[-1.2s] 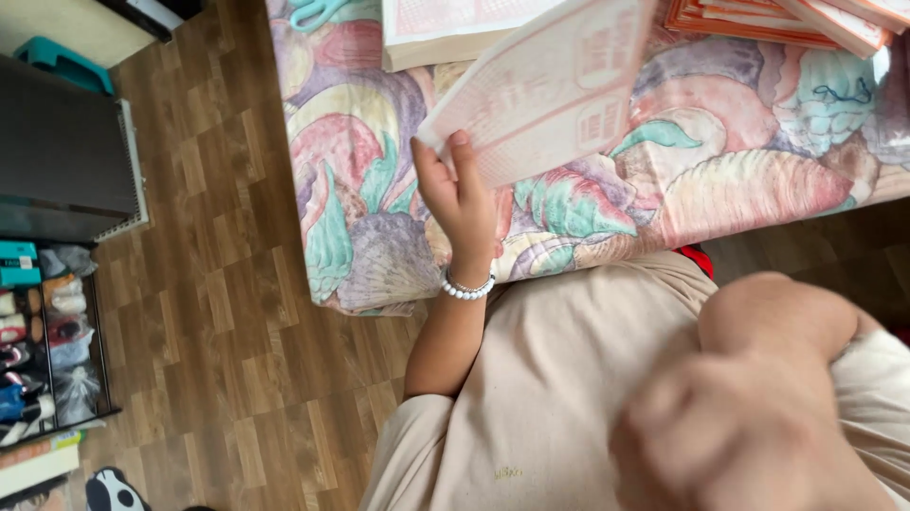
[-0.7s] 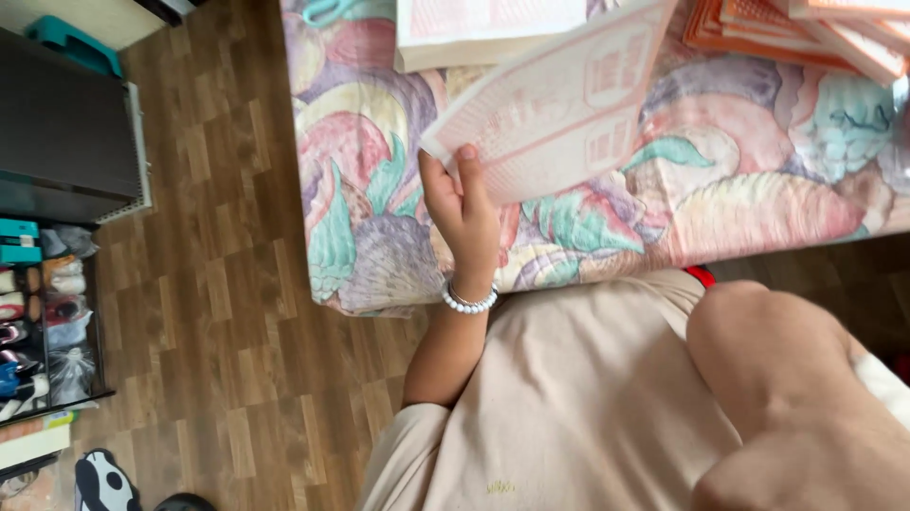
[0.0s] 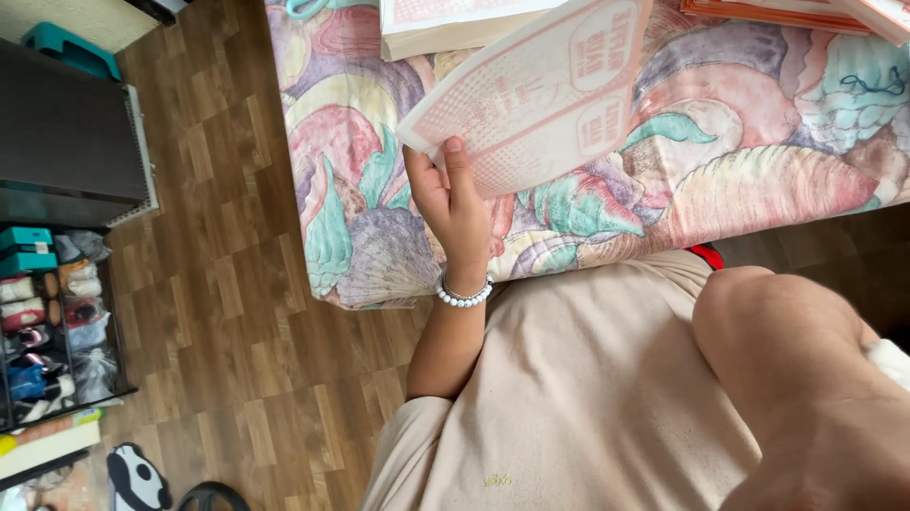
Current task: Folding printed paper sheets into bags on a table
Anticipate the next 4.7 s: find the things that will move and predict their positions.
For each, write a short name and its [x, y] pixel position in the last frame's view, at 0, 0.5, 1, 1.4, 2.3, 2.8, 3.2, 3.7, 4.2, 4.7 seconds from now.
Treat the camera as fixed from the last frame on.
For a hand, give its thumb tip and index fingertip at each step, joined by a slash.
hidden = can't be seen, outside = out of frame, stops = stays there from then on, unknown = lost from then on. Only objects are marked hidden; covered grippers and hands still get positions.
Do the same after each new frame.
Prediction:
printed Waffle Haus paper sheet: [533, 99] [534, 109] [560, 121] [582, 145] [584, 107] [594, 106] [598, 109] [600, 112] [607, 157] [614, 139]
left hand: [451, 140]/[431, 113] [455, 150]/[445, 132] [467, 140]/[472, 139] [491, 150]/[490, 133] [478, 126]/[486, 150] [490, 134]/[501, 145] [493, 134]/[504, 134] [495, 135]/[505, 141] [552, 111]/[553, 115] [491, 126]/[483, 112]
right hand: [653, 156]/[697, 85] [618, 147]/[660, 39] [637, 74]/[652, 80] [653, 97]/[662, 88] [653, 95]/[664, 105] [670, 89]/[674, 99] [668, 84]/[677, 94] [672, 92]/[674, 100] [619, 131]/[651, 46] [703, 55]/[719, 49]

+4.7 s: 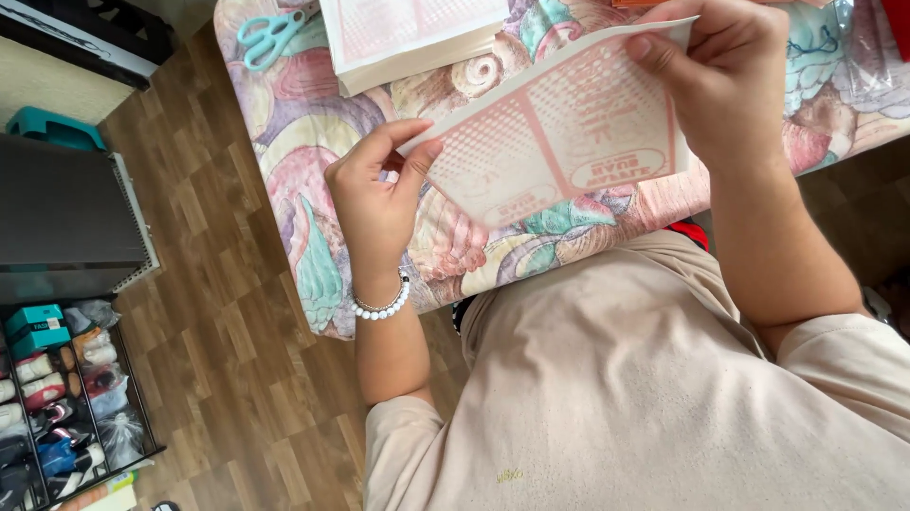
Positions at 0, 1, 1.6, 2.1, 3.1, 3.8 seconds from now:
printed Waffle Haus paper sheet: [555, 131] [547, 184] [548, 187] [550, 191] stops
left hand: [435, 139]/[425, 127] [448, 165]/[436, 148] [447, 161]/[451, 148] [445, 162]/[462, 152] [450, 158]/[457, 171] [433, 191]/[440, 159]
right hand: [624, 38]/[638, 30] [513, 109]/[497, 107] [508, 118]/[503, 123] [542, 114]/[514, 116] [540, 124]/[497, 134] [538, 129]/[502, 135]

